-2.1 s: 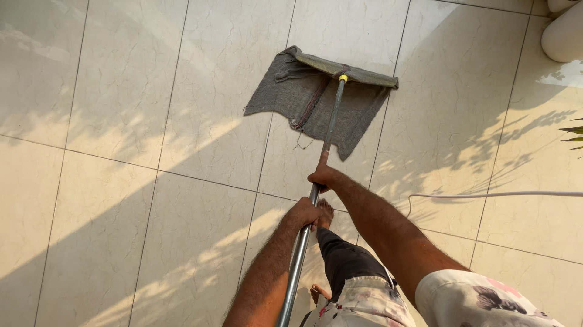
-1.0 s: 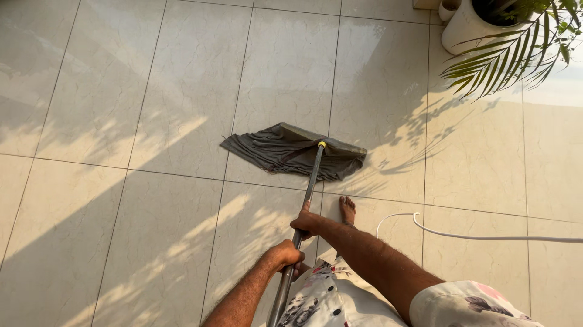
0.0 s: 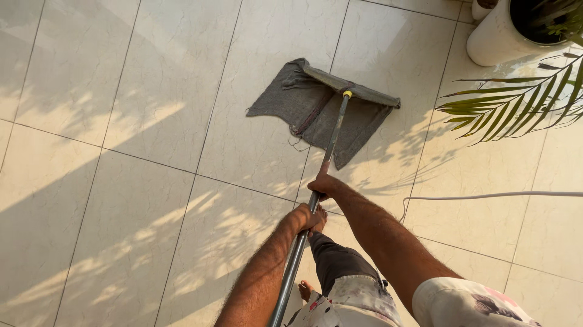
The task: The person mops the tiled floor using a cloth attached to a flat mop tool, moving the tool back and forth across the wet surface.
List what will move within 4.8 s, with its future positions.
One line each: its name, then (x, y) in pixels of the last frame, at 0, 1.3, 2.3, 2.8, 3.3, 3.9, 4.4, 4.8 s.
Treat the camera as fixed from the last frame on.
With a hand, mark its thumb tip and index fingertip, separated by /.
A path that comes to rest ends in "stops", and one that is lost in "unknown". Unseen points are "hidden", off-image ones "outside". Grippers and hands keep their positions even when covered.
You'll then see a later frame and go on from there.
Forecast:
flat mop with metal handle and gray cloth: (344, 105) (338, 101) (348, 136) (331, 177) (342, 136) (343, 99) (323, 164) (307, 175)
left hand: (320, 217)/(314, 227) (313, 220)/(309, 226) (316, 257)/(311, 267) (308, 310)/(299, 312) (315, 252)/(311, 250) (320, 211)/(314, 213) (295, 292)/(291, 295) (280, 304)/(276, 305)
right hand: (310, 185)/(333, 162) (308, 185)/(331, 161) (313, 217)/(336, 193) (297, 268)/(321, 237) (311, 216)/(334, 192) (312, 178)/(333, 156) (287, 249)/(311, 224) (273, 264)/(296, 234)

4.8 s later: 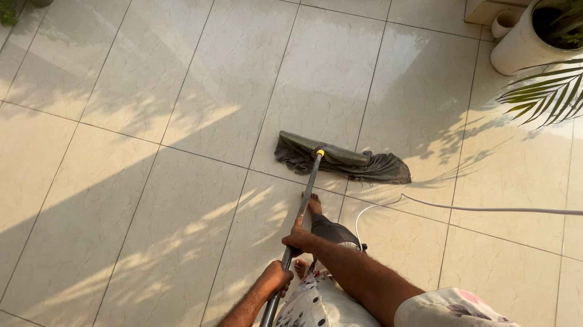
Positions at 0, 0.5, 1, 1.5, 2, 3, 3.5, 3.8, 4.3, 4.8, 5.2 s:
flat mop with metal handle and gray cloth: (319, 159) (327, 107) (333, 85) (334, 151) (307, 139) (318, 100) (287, 154) (263, 147) (290, 93) (308, 70) (298, 115)
left hand: (291, 274)/(287, 276) (307, 206)/(304, 214) (307, 180)/(305, 185) (288, 256)/(283, 260) (278, 254)/(275, 256) (283, 205)/(281, 207) (237, 270)/(235, 269) (227, 269)/(223, 269) (273, 195)/(269, 198) (294, 173)/(293, 176) (272, 229)/(268, 232)
right hand: (285, 241)/(307, 216) (299, 181)/(319, 160) (306, 152)/(327, 134) (287, 224)/(312, 207) (273, 222)/(293, 197) (281, 173)/(303, 157) (239, 232)/(265, 216) (226, 233)/(250, 210) (266, 167)/(284, 148) (287, 143)/(305, 123) (269, 199)/(289, 180)

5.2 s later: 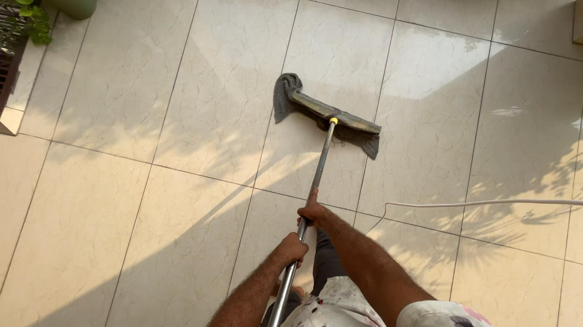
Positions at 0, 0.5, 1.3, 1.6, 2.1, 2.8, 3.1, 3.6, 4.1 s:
flat mop with metal handle and gray cloth: (332, 126) (295, 155) (298, 66) (307, 72) (287, 134) (220, 120) (237, 81) (269, 67) (232, 131)
left hand: (305, 247)/(301, 250) (274, 277)/(266, 285) (283, 160)/(281, 161) (289, 175)/(286, 176) (244, 242)/(243, 244) (190, 227)/(188, 228) (216, 183)/(217, 187) (251, 170)/(248, 173) (184, 243)/(183, 245)
right hand: (300, 214)/(322, 193) (264, 243)/(285, 219) (281, 133)/(302, 116) (286, 145)/(306, 127) (251, 209)/(277, 191) (199, 198)/(223, 176) (220, 156)/(242, 137) (252, 141)/(272, 122) (197, 212)/(224, 192)

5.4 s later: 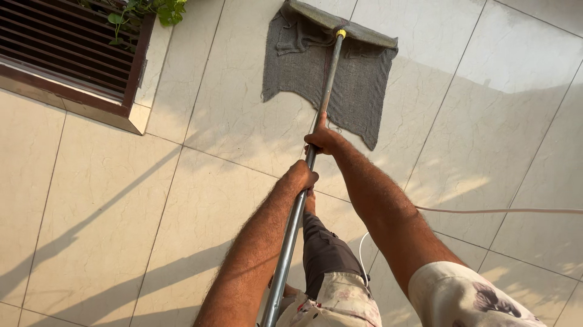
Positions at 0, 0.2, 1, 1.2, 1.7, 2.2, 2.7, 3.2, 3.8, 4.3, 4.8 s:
flat mop with metal handle and gray cloth: (337, 48) (324, 84) (252, 154) (259, 115) (259, 43) (263, 94) (249, 175) (275, 168) (368, 61) (318, 132) (312, 187)
left hand: (312, 178)/(310, 182) (292, 217)/(289, 222) (216, 300)/(214, 302) (225, 248)/(223, 253) (247, 174)/(246, 179) (232, 231)/(230, 236) outside (236, 325)/(242, 326) (345, 181)/(345, 186) (292, 282)/(288, 286) outside/(269, 326)
right hand: (307, 139)/(330, 113) (287, 176)/(311, 152) (215, 249)/(244, 217) (229, 203)/(255, 175) (248, 133)/(272, 110) (235, 187)/(260, 162) (210, 284)/(237, 248) (236, 263)/(262, 229) (334, 140)/(356, 116) (280, 233)/(305, 204) (272, 282)/(297, 250)

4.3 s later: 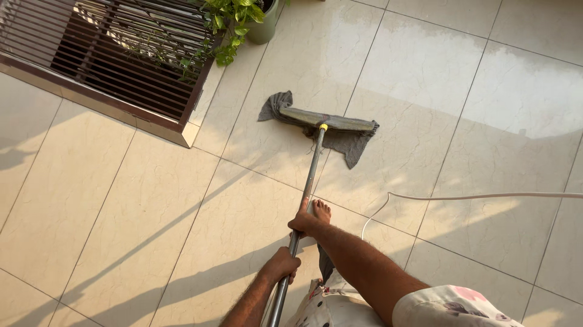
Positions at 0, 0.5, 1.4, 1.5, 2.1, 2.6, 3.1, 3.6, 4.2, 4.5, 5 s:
flat mop with metal handle and gray cloth: (322, 133) (319, 181) (429, 110) (438, 106) (417, 169) (407, 196) (470, 156) (527, 118) (500, 197) (506, 221) (535, 172)
left hand: (296, 261)/(293, 265) (291, 313)/(276, 310) (404, 225)/(400, 228) (412, 221)/(409, 224) (401, 308)/(399, 313) outside (431, 283)/(423, 282) (491, 244)/(485, 246) outside outside (510, 318)/(499, 317)
right hand: (290, 225)/(314, 201) (281, 269)/(307, 243) (388, 185)/(406, 162) (396, 180)/(415, 158) (378, 259)/(397, 231) (360, 283)/(381, 256) (414, 235)/(436, 211) (466, 199)/(489, 174) (446, 290)/(465, 260) (442, 308)/(461, 279) (474, 260)/(491, 232)

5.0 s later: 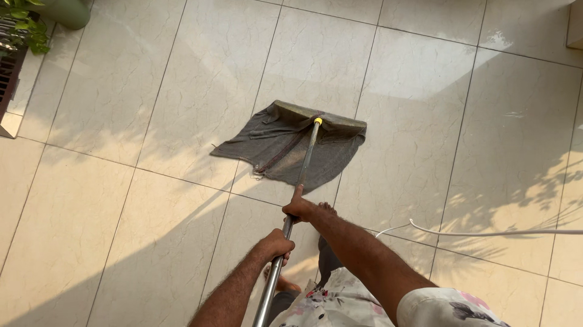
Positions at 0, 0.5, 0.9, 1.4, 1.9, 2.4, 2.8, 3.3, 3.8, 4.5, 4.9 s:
flat mop with metal handle and gray cloth: (315, 131) (341, 83) (337, 125) (328, 167) (332, 135) (349, 88) (348, 117) (336, 158) (338, 133) (360, 84) (354, 140)
left hand: (290, 247)/(286, 249) (329, 195)/(327, 199) (322, 247)/(318, 250) (298, 293)/(292, 294) (311, 235)/(309, 236) (335, 188)/(334, 191) (332, 233)/(329, 238) (314, 283)/(309, 285) (319, 241)/(315, 245) (348, 198)/(343, 204) (337, 264)/(335, 269)
right hand: (285, 210)/(306, 187) (318, 162)/(336, 139) (310, 211)/(327, 187) (292, 251)/(315, 228) (305, 202)/(324, 183) (329, 154)/(346, 141) (323, 200)/(345, 180) (306, 245)/(328, 223) (310, 208)/(332, 189) (338, 167)/(359, 147) (330, 225)/(349, 205)

